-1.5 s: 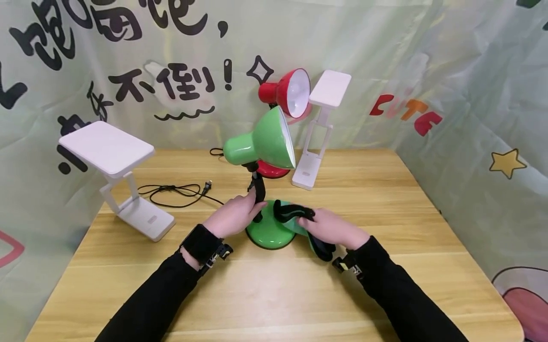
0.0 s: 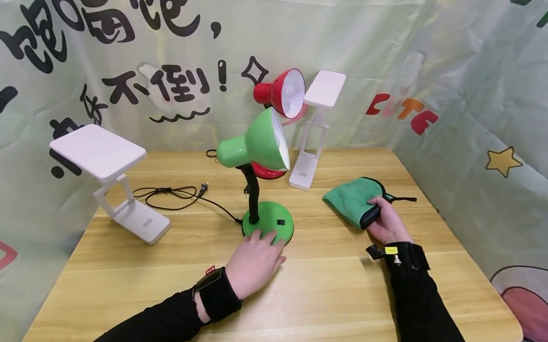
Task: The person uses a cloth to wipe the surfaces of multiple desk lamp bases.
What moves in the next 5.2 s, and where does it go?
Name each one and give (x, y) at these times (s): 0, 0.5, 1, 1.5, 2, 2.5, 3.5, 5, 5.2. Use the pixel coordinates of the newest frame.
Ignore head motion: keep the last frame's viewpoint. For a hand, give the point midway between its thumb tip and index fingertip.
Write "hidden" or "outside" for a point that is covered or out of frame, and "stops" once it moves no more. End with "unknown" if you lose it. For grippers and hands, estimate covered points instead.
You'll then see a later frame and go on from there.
green gooseneck desk lamp: (251, 178) (231, 167) (199, 141) (191, 128) (186, 123) stops
white folding desk lamp: (106, 170) (106, 170) (106, 170) (106, 170) (106, 170) (106, 170) (106, 170) (280, 178) (290, 179)
left hand: (295, 251) (276, 235) (250, 200) (244, 182) (240, 173) (236, 181) (112, 189) (268, 184) (280, 183)

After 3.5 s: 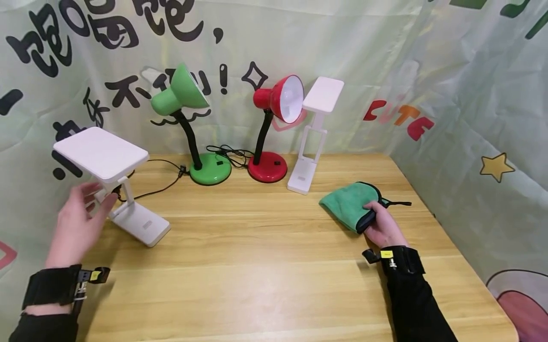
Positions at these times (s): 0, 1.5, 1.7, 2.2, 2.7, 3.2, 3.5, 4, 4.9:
green cloth with black trim: (353, 205) (352, 204) (352, 204) (349, 194) (282, 226) (276, 227) (268, 212) (274, 229) (268, 209)
white folding desk lamp: (109, 173) (277, 181) (287, 181) stops
left hand: (113, 190) (267, 186) (279, 186) (278, 189) stops
right hand: (375, 201) (375, 201) (375, 201) (365, 190) (288, 244) (278, 242) (269, 225) (282, 242) (273, 220)

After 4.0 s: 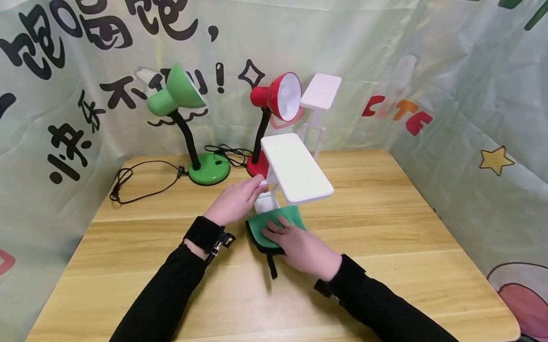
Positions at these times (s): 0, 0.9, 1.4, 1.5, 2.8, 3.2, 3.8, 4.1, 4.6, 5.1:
green cloth with black trim: (274, 228) (267, 208) (278, 235) (278, 235) (277, 234) (267, 210) (274, 227) (278, 235) (268, 212) (270, 215)
right hand: (283, 241) (272, 219) (289, 251) (288, 250) (285, 249) (273, 222) (280, 243) (283, 250) (271, 222) (273, 226)

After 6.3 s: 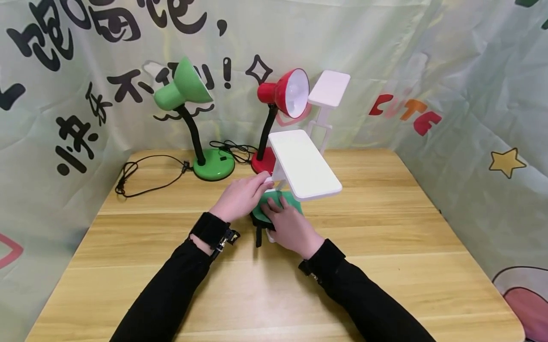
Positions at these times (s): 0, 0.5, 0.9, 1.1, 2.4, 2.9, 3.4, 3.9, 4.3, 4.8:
green cloth with black trim: (273, 207) (283, 232) (278, 220) (274, 209) (271, 203) (286, 236) (316, 216) (295, 211) (314, 235) (296, 206)
right hand: (275, 217) (287, 244) (281, 233) (277, 221) (276, 216) (301, 247) (322, 187) (299, 197) (311, 224) (300, 192)

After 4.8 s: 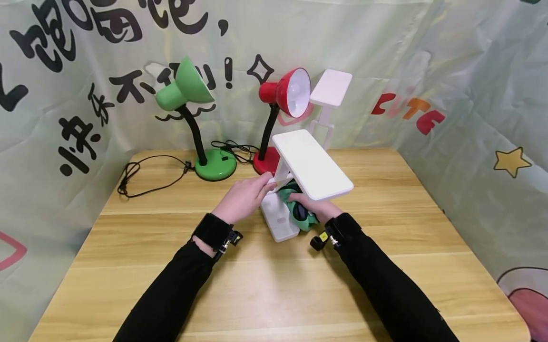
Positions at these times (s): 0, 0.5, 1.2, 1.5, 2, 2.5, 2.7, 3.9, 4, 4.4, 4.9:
green cloth with black trim: (298, 206) (315, 230) (291, 255) (284, 255) (304, 245) (280, 254) (294, 250) (318, 221) (304, 217) (278, 232) (273, 212)
right hand: (302, 192) (314, 221) (302, 257) (297, 258) (312, 249) (292, 257) (305, 252) (326, 224) (317, 224) (287, 246) (271, 223)

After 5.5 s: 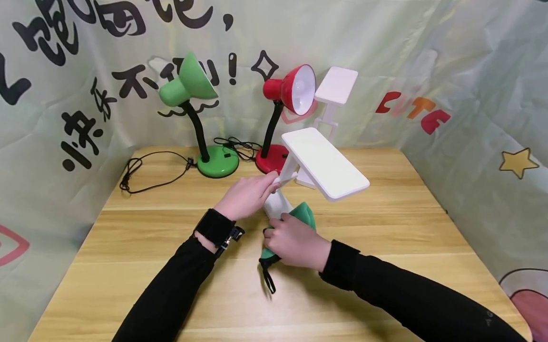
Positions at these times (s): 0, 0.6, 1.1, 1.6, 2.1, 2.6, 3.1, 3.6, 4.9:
green cloth with black trim: (289, 231) (277, 207) (287, 228) (279, 216) (280, 220) (279, 218) (274, 211) (285, 230) (278, 216)
right hand: (284, 246) (265, 209) (285, 241) (275, 223) (276, 227) (276, 224) (271, 217) (283, 238) (275, 223)

